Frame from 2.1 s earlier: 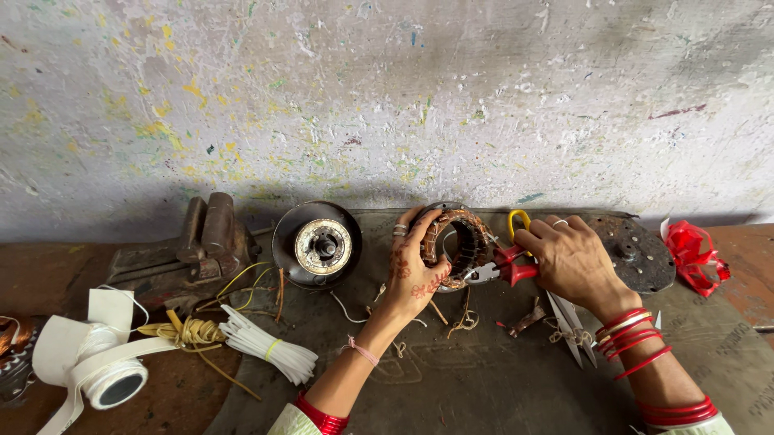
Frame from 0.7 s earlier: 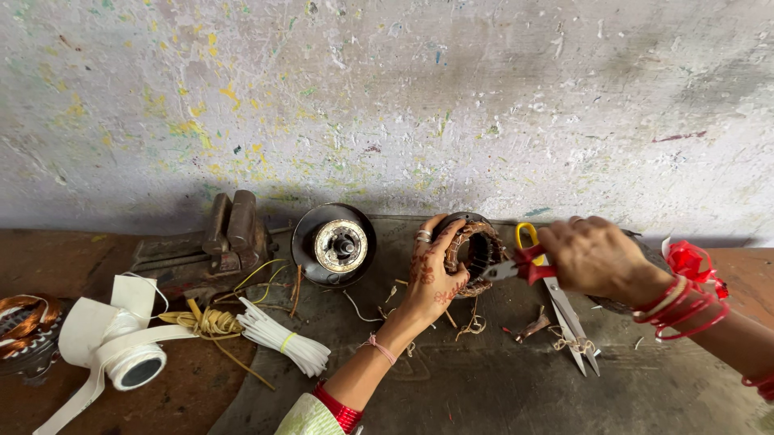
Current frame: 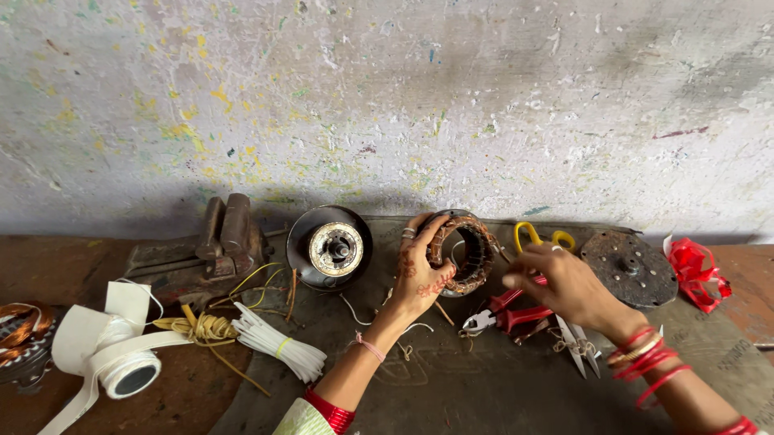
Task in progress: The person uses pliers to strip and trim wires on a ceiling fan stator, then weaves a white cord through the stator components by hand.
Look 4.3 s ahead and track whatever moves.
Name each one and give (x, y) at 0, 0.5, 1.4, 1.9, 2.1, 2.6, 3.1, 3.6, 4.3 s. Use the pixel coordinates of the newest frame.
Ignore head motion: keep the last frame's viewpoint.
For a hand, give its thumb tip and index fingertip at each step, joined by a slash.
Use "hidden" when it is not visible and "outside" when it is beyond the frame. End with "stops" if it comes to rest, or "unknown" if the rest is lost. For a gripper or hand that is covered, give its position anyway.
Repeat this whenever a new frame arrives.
copper-wound fan stator: (460, 254) (460, 249) (455, 248) (455, 248) (455, 247) (455, 247) (454, 247) (452, 247) (435, 247)
left hand: (450, 264)/(447, 218) (448, 260)/(444, 216) (443, 259)/(437, 215) (443, 258)/(437, 214) (443, 258)/(438, 214) (443, 256)/(437, 214) (444, 257)/(436, 213) (441, 255)/(433, 214) (425, 236)/(410, 216)
right hand: (511, 285)/(524, 276) (482, 286)/(474, 274) (501, 261)/(498, 252) (491, 288)/(470, 269) (490, 285)/(470, 269) (479, 271)/(473, 261) (473, 269)/(473, 262) (497, 279)/(469, 267) (484, 268)/(472, 249)

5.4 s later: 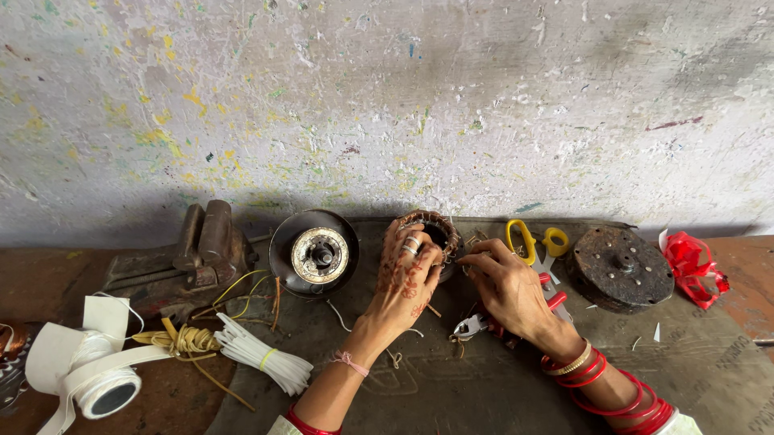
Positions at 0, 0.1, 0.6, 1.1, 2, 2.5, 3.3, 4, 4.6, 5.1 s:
left hand: (440, 265)/(440, 254) (441, 268)/(445, 248) (440, 264)/(441, 254) (435, 248)/(424, 253) (436, 263)/(434, 252) (431, 247)/(428, 238) (449, 279)/(439, 277) (437, 247)/(436, 244) (439, 248)/(438, 244) (438, 240)/(434, 238)

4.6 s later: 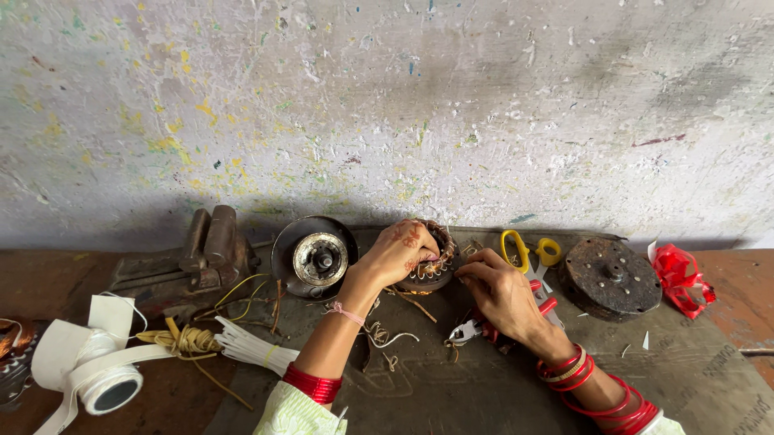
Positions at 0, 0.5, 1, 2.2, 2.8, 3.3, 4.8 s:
red-handled pliers: (479, 329) (479, 329) (479, 329) (487, 322) (484, 311) (486, 267) (469, 246)
left hand: (435, 256)/(435, 252) (435, 248)/(431, 247) (437, 257)/(431, 251) (436, 252)/(428, 249) (436, 244)/(431, 244) (435, 241)/(433, 244) (437, 236)/(436, 242)
right hand: (466, 281)/(461, 272) (466, 281)/(459, 271) (466, 282)/(459, 272) (523, 339)/(486, 293) (523, 310)/(490, 274) (513, 269)/(506, 241) (484, 238)/(479, 220)

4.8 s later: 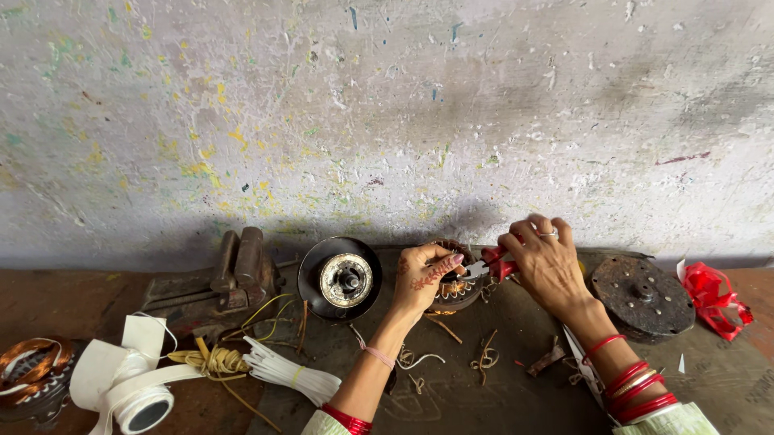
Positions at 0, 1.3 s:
left hand: (461, 255)/(460, 261) (436, 244)/(442, 261)

